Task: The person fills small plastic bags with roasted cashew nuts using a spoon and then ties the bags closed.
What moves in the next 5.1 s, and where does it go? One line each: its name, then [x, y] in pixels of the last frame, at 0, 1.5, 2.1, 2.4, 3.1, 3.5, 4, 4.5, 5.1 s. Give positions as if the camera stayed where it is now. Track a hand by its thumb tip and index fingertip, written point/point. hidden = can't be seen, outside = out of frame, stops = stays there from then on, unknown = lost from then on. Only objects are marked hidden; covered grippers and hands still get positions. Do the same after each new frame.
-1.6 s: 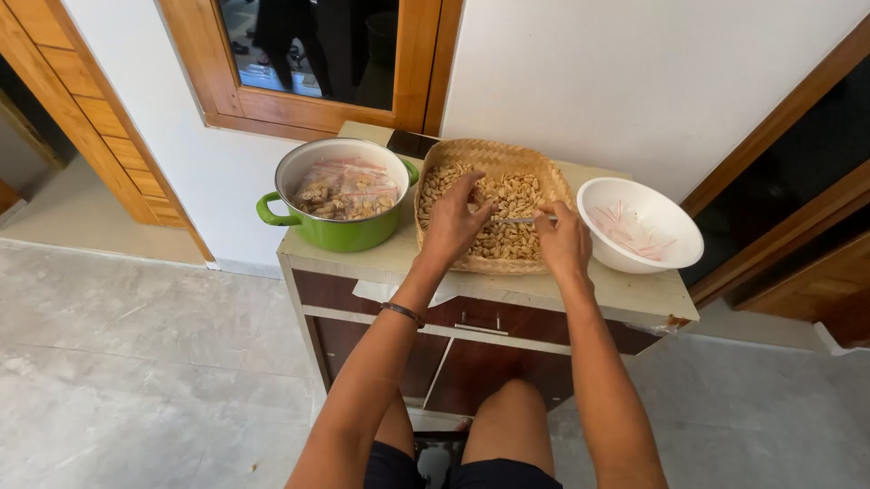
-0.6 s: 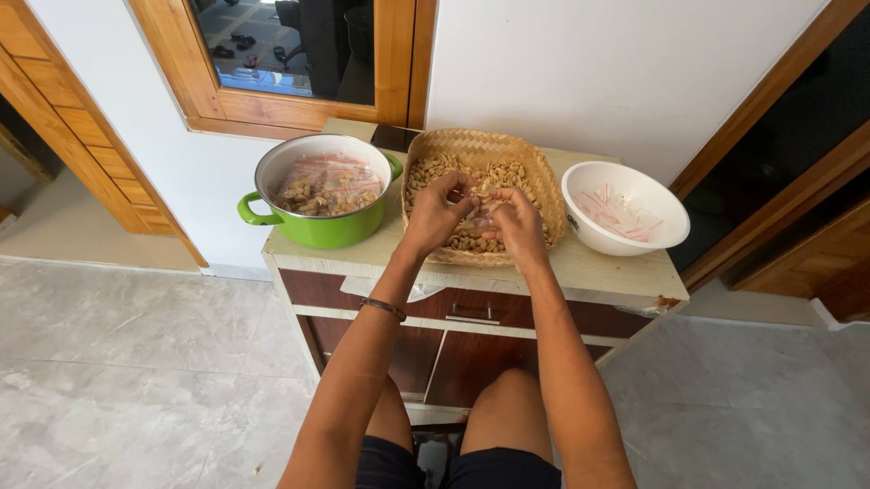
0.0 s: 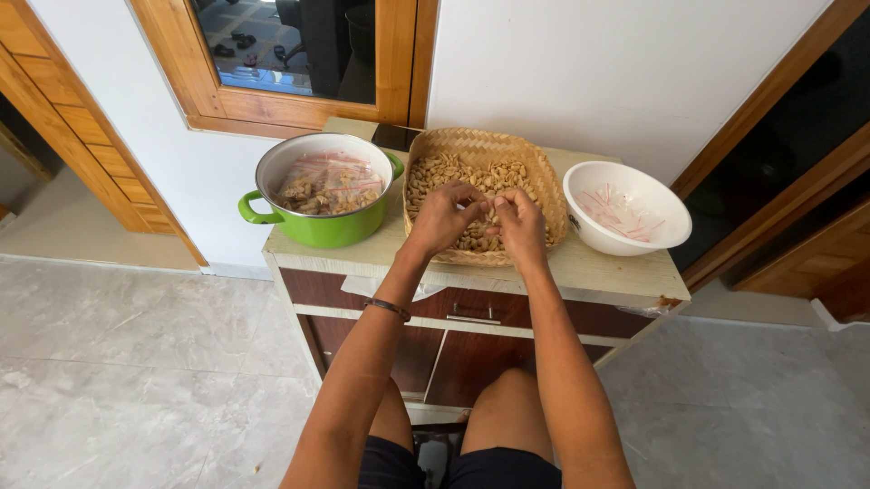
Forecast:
left hand: [483, 202]/[488, 205] [471, 187]/[472, 182] [475, 196]/[478, 202] [475, 192]/[480, 200] [475, 195]/[480, 199] [474, 197]/[482, 203] [479, 190]/[479, 180] [479, 202]/[482, 200] [477, 201]/[479, 184]
right hand: [497, 197]/[489, 200] [494, 206]/[492, 207] [488, 208]/[486, 199] [491, 212]/[490, 207] [489, 213]/[484, 206] [477, 215]/[478, 218] [482, 213]/[481, 209] [491, 211]/[498, 193] [484, 223]/[493, 186]

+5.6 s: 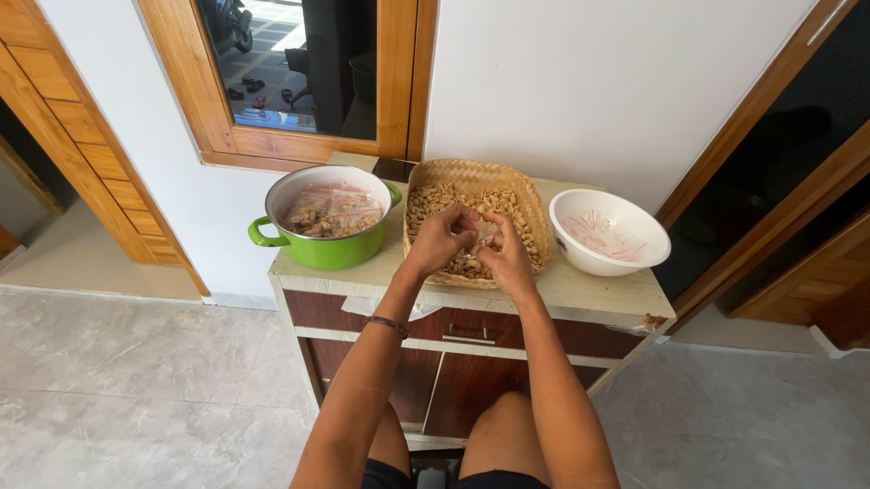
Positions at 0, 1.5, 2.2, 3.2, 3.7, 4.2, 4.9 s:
small clear plastic bag: [483, 235] [479, 234] [456, 225] [354, 202] hidden hidden hidden
left hand: [473, 239]/[478, 223] [470, 235]/[476, 216] [460, 223]/[460, 205] [365, 200]/[355, 181] [383, 215]/[373, 206] [392, 193]/[387, 166] [460, 257]/[461, 253]
right hand: [471, 249]/[479, 214] [475, 254]/[483, 213] [474, 253]/[477, 238] [469, 258]/[465, 253] [463, 260]/[461, 256] [463, 261]/[462, 254] [482, 248]/[468, 239]

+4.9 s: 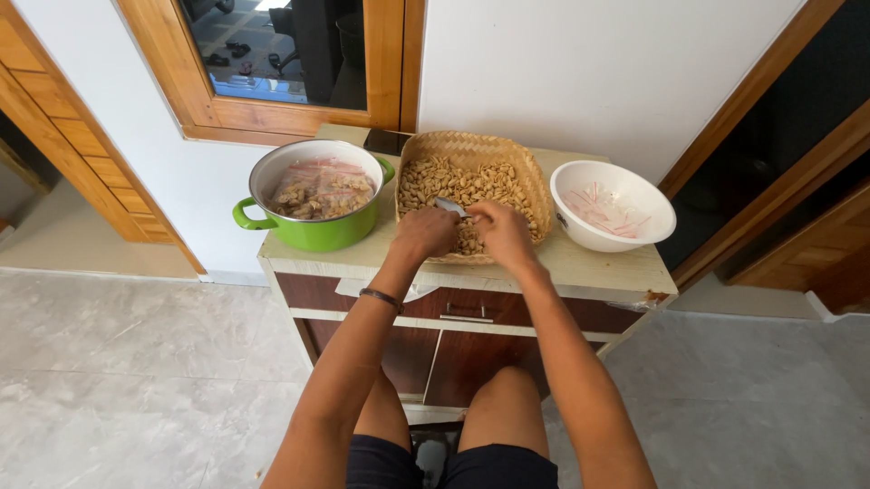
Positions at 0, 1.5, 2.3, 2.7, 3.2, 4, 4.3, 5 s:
small clear plastic bag: hidden [612, 215] [638, 197] [644, 187] [538, 185] [477, 216] [480, 222] [476, 227]
left hand: [454, 232]/[456, 228] [466, 236]/[463, 229] [466, 235]/[463, 229] [468, 235]/[461, 230] [465, 204]/[469, 194] [478, 204]/[472, 214] stops
right hand: [476, 223]/[462, 214] [624, 210]/[616, 204] [653, 184]/[655, 185] [667, 174]/[671, 178] [558, 177]/[574, 144] [485, 217]/[477, 202] [488, 206]/[477, 201] [482, 210]/[483, 204]

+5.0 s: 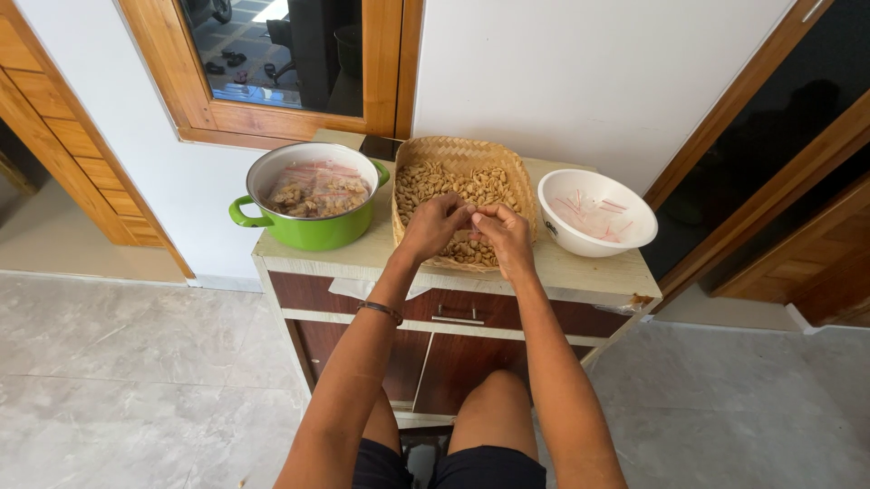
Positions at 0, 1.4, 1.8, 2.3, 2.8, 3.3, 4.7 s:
small clear plastic bag: [468, 230] [470, 229] [470, 229] [472, 225] [473, 227] [468, 220] [438, 187]
left hand: [469, 207]/[467, 218] [470, 211]/[465, 222] [470, 211]/[464, 224] [465, 211]/[464, 222] [469, 218]/[465, 231] [474, 216]/[470, 210] [462, 193]/[435, 162]
right hand: [473, 213]/[474, 208] [475, 215]/[469, 216] [474, 216]/[468, 217] [474, 223]/[475, 205] [475, 225]/[479, 202] [484, 225]/[468, 215] [505, 210]/[504, 206]

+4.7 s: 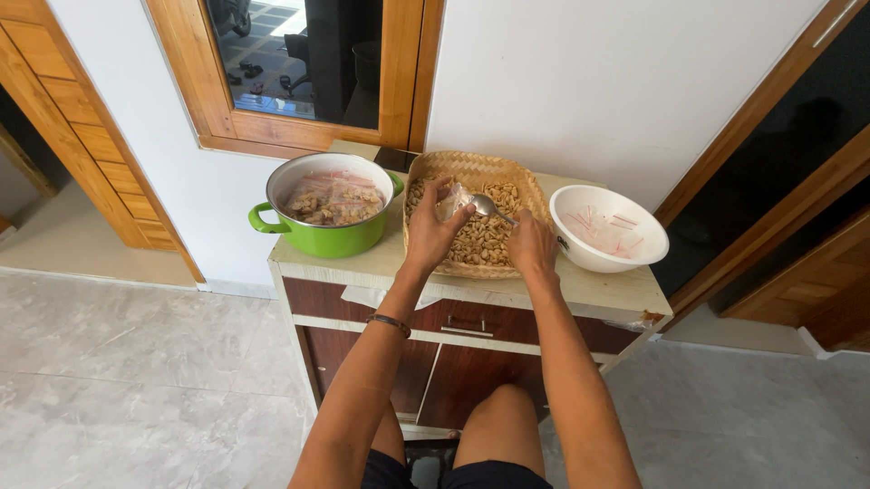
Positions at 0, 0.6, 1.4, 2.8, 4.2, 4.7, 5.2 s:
metal spoon: [503, 216] [495, 242] [505, 248] [524, 200] [522, 223] [520, 186] [519, 231]
small clear plastic bag: [453, 201] [457, 203] [460, 205] [483, 225] [462, 213] [471, 211] [458, 210]
left hand: [477, 207]/[450, 177] [479, 206]/[453, 178] [481, 208]/[455, 180] [490, 242]/[483, 199] [479, 213]/[456, 182] [483, 225]/[465, 188] [480, 216]/[460, 185]
right hand: [516, 225]/[515, 221] [505, 246]/[499, 239] [508, 248]/[502, 244] [550, 153]/[545, 171] [569, 187]/[551, 207] [564, 142]/[550, 171] [561, 217]/[551, 225]

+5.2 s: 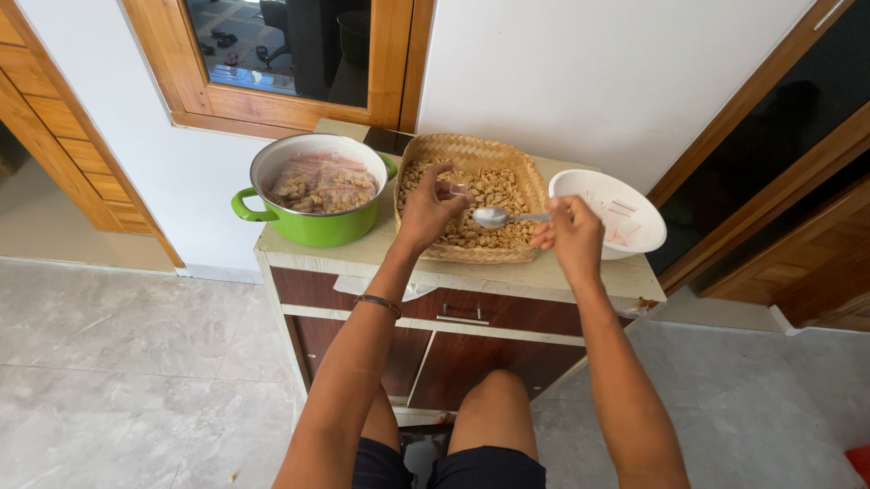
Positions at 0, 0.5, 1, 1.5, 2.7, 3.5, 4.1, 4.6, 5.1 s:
metal spoon: [515, 217] [473, 222] stops
small clear plastic bag: [451, 194] [452, 196] [465, 205] [461, 207] [334, 174] hidden hidden hidden hidden
left hand: [475, 201]/[453, 168] [472, 198]/[452, 169] [468, 193]/[452, 168] [459, 204]/[454, 171] [340, 156]/[326, 135] [378, 197]/[360, 176] [377, 193]/[362, 176] [396, 154]/[403, 132] [621, 211]/[607, 196]
right hand: [558, 202]/[547, 210] [518, 223]/[526, 206] [450, 218]/[460, 193] [473, 203]/[469, 203] [475, 212]/[478, 199] [501, 202]/[498, 189] [631, 194]/[626, 192] [639, 192]/[639, 190] [643, 205]/[642, 200]

